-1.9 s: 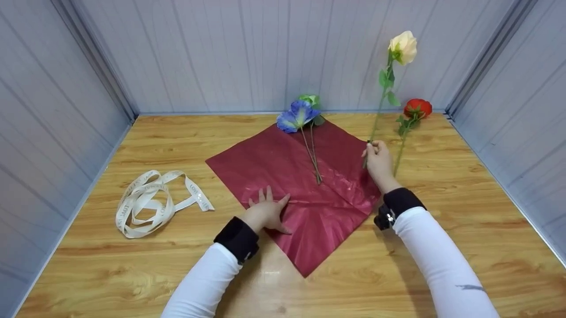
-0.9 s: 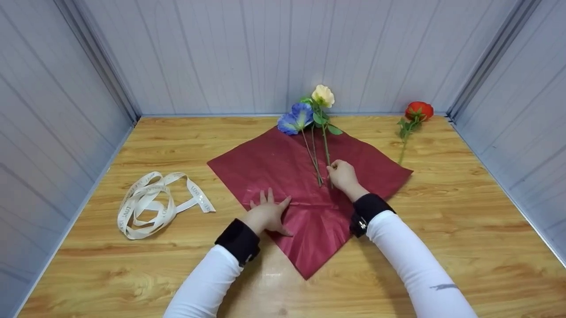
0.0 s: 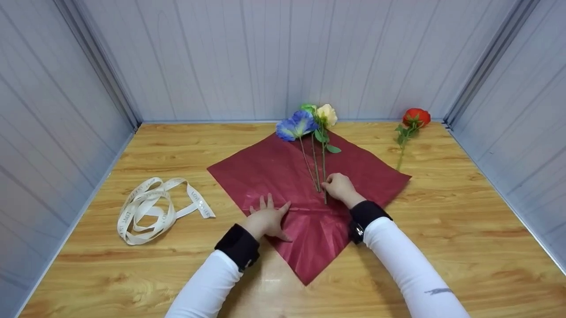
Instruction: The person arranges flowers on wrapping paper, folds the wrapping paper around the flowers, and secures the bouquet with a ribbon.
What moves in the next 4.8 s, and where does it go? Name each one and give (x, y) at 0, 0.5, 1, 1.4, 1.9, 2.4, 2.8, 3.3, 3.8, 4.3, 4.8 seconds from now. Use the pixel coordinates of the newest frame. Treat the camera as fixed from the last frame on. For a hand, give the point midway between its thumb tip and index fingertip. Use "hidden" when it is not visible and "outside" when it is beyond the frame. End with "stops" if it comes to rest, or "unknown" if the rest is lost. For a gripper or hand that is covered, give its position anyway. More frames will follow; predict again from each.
right hand: (322, 184) (322, 183) (322, 182) (328, 182) (350, 178) (388, 171) (399, 171) (397, 175) (401, 176) (390, 180) (392, 178)

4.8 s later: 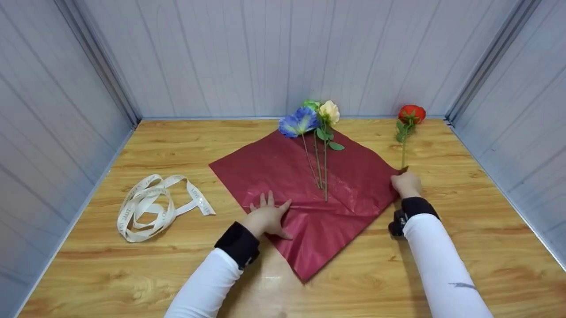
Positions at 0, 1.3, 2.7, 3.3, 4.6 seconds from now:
red rose: (411, 115) (387, 65) (321, 95) (320, 100) (321, 103)
right hand: (396, 176) (381, 149) (333, 170) (326, 177) (323, 187)

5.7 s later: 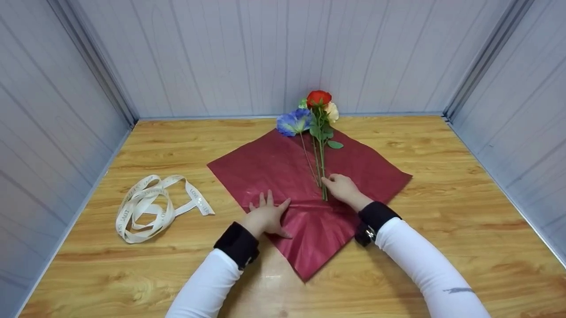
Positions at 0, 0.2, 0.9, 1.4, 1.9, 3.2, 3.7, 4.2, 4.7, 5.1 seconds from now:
dark red wrapping paper: (305, 190) (305, 190) (305, 190) (305, 190) (305, 190) (308, 185) (308, 181) (308, 175) stops
right hand: (323, 182) (324, 182) (325, 193) (336, 206) (343, 220) (347, 215) (348, 212) (344, 203) (349, 191) (340, 185)

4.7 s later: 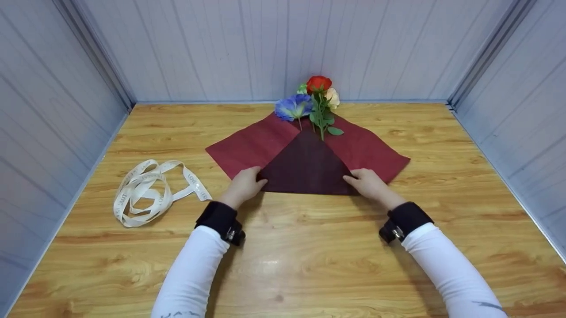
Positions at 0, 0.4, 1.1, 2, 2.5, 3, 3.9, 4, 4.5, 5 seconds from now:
dark red wrapping paper: (306, 159) (305, 159) (305, 159) (305, 160) (305, 160) (304, 159) (306, 171) stops
left hand: (263, 175) (265, 175) (293, 185) (293, 188) (293, 190) (290, 188) (282, 202) (280, 201) (287, 201) (294, 201)
right hand: (348, 179) (338, 172) (309, 170) (307, 175) (308, 176) (304, 171) (309, 188) stops

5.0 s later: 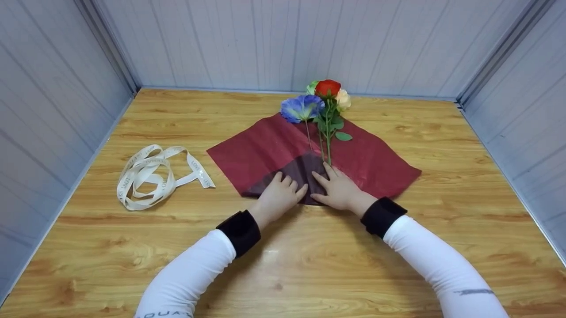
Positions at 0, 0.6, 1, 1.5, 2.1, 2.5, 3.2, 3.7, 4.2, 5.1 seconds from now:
dark red wrapping paper: (311, 163) (312, 162) (311, 162) (312, 161) (317, 157) (326, 155) (343, 151) (342, 152) (340, 153) (338, 157)
left hand: (296, 192) (265, 183) (282, 182) (278, 184) (297, 162) (311, 162) (316, 170) (317, 188) (320, 190) (312, 187)

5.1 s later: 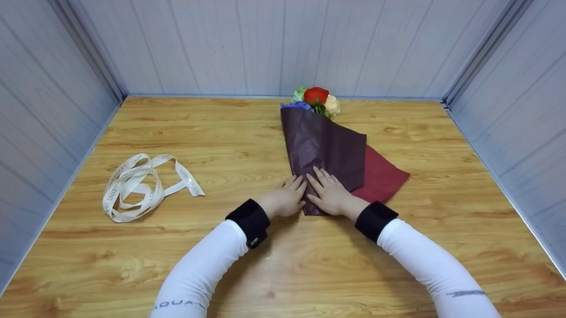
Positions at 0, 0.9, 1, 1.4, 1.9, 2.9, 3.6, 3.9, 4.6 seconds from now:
cream rose: (332, 105) (326, 109) (326, 109) (316, 112) stops
red rose: (316, 96) (309, 100) (309, 101) (298, 105) stops
dark red wrapping paper: (329, 160) (323, 166) (323, 165) (317, 172) stops
blue flower: (297, 106) (290, 110) (290, 111) (280, 118) stops
pale green flower: (299, 95) (292, 99) (292, 99) (281, 105) stops
left hand: (303, 191) (297, 174) (298, 173) (308, 178) (300, 163) (279, 144) (305, 165) (314, 172) (303, 166)
right hand: (305, 184) (299, 192) (299, 193) (294, 203) (292, 204) unknown

